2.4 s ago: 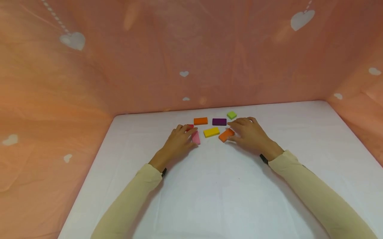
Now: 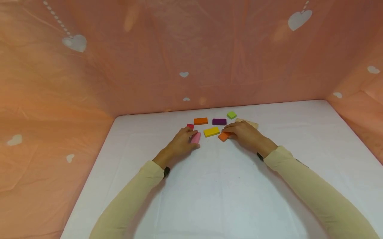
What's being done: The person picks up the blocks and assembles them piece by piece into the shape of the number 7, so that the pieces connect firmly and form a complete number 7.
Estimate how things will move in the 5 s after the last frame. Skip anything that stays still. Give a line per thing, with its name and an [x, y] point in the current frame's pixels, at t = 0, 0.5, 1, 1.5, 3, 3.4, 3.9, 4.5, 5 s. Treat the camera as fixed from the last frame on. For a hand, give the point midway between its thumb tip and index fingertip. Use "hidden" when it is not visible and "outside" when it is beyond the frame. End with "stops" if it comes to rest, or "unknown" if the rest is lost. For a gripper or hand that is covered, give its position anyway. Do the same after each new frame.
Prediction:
pink rectangular block: [196, 139] [195, 138] [192, 142] [193, 144] [208, 165] [209, 167] [211, 169] stops
left hand: [196, 139] [193, 139] [193, 142] [193, 145] [209, 168] [208, 169] [208, 171] [207, 174] [208, 174]

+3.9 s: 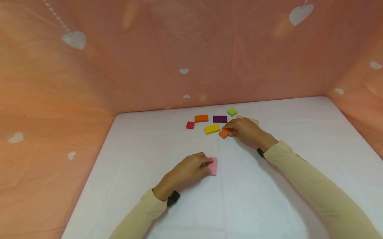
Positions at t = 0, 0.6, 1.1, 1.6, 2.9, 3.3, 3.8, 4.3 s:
orange rectangular block: [226, 133] [226, 133] [225, 133] [226, 133] [225, 134] [223, 137] [221, 143] [218, 150]
right hand: [223, 132] [224, 133] [223, 133] [223, 133] [222, 134] [221, 138] [219, 143] [216, 151]

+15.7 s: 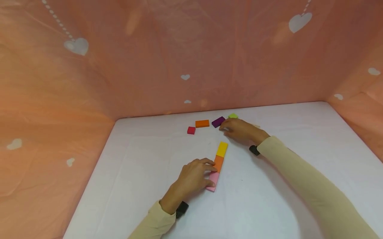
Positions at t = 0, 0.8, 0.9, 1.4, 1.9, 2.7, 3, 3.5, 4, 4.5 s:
long plain wooden block: [247, 126] [246, 126] [246, 126] [246, 126] [244, 125] [239, 127] [236, 128] [233, 129] [231, 131] [228, 134]
right hand: [219, 133] [242, 128] [242, 127] [243, 126] [241, 125] [235, 128] [233, 129] [230, 130] [227, 133] [224, 137]

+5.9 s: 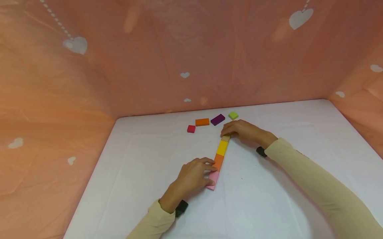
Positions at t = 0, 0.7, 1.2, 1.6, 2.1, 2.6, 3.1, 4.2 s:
right hand: [222, 138] [222, 139] [223, 139] [231, 122] [231, 117] [231, 117] [230, 119] [231, 123]

